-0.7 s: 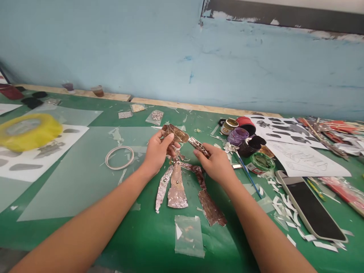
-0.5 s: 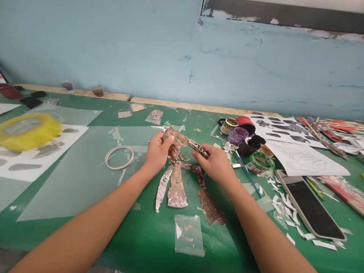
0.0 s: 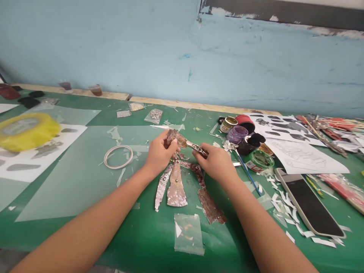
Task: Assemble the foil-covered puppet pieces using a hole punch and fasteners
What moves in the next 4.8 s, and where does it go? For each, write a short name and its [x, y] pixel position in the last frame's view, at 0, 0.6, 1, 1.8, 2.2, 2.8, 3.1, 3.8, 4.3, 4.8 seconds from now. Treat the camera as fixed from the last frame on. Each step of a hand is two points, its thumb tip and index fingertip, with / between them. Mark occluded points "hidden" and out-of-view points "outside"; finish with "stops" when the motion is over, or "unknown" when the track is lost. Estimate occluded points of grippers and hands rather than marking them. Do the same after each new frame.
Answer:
copper foil puppet piece: [176, 139] [174, 137] [172, 136] [173, 136] [173, 136] [173, 136] [173, 136] [176, 137] [176, 151] [176, 137]
left hand: [177, 140]/[176, 142] [183, 143]/[181, 161] [180, 140]/[179, 157] [181, 142]/[179, 158] [182, 142]/[179, 158] [182, 142]/[180, 158] [182, 142]/[180, 158] [184, 142]/[180, 155] [148, 120]/[154, 130] [164, 125]/[160, 128]

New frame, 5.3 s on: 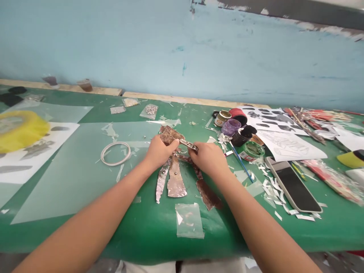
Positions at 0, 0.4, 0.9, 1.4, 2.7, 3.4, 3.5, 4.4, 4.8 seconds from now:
metal hole punch: [189, 145] [187, 145] [217, 127] [220, 126] [211, 131] [198, 140] stops
copper foil puppet piece: [169, 135] [169, 134] [181, 143] [180, 149] [177, 153] stops
copper foil puppet piece: [209, 195] [209, 195] [209, 195] [209, 195] [172, 127] [176, 133] stops
left hand: [179, 140]/[174, 150] [177, 140]/[165, 149] [187, 151]/[176, 156] [182, 154]/[176, 151] [174, 128]/[170, 131] [176, 133]/[168, 139] [175, 133]/[165, 139] [178, 134]/[169, 140] [178, 134]/[169, 140]
right hand: [192, 149]/[194, 155] [188, 148]/[192, 153] [213, 133]/[219, 140] [216, 134]/[215, 140] [205, 138]/[211, 144] [196, 146]/[201, 153] stops

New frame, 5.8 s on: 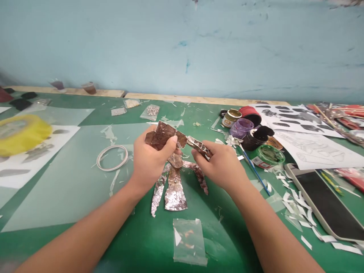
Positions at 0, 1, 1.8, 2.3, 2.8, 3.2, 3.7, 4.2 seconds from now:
copper foil puppet piece: [165, 136] [163, 135] [166, 135] [165, 135] [166, 136] [166, 137] [169, 142] [182, 140]
left hand: [178, 135]/[173, 140] [174, 136]/[170, 141] [178, 137]/[171, 142] [179, 137]/[173, 140] [180, 138]/[174, 141] [182, 139]/[175, 141] [190, 146]/[180, 147] [160, 129]/[155, 127]
right hand: [196, 153]/[208, 160] [192, 157]/[204, 163] [194, 157]/[205, 164] [194, 158]/[204, 165] [194, 159]/[203, 166] [195, 158]/[202, 165] [194, 156]/[199, 165] [203, 150]/[208, 154]

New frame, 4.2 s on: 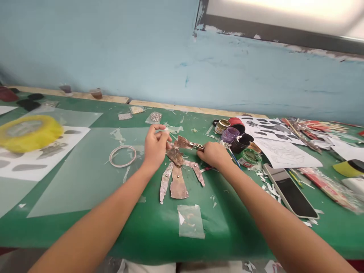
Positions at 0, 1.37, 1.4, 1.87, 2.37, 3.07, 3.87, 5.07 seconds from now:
metal hole punch: [197, 146] [196, 150] [197, 151] [198, 154] [198, 155] [174, 135] [170, 132] [186, 144]
copper foil puppet piece: [182, 143] [177, 144] [178, 144] [179, 144] [179, 145] [176, 130] [172, 110] [166, 135]
left hand: [168, 132]/[164, 130] [183, 142]/[180, 143] [183, 142]/[180, 143] [185, 143]/[183, 143] [186, 144]/[184, 142] [188, 145]/[190, 136] [177, 144]/[180, 142] [176, 139]/[170, 143]
right hand: [200, 151]/[204, 155] [196, 155]/[200, 162] [196, 155]/[200, 162] [195, 162]/[202, 169] [196, 162]/[201, 170] unknown

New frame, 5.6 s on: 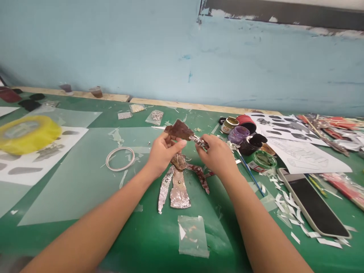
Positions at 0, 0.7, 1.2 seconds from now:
metal hole punch: [200, 143] [191, 147] [205, 140]
copper foil puppet piece: [179, 131] [169, 138] [165, 135]
left hand: [187, 139]/[179, 140] [181, 138]/[176, 142] [176, 133]/[171, 142]
right hand: [200, 147]/[200, 147] [194, 153]/[191, 152] [206, 147]/[204, 146]

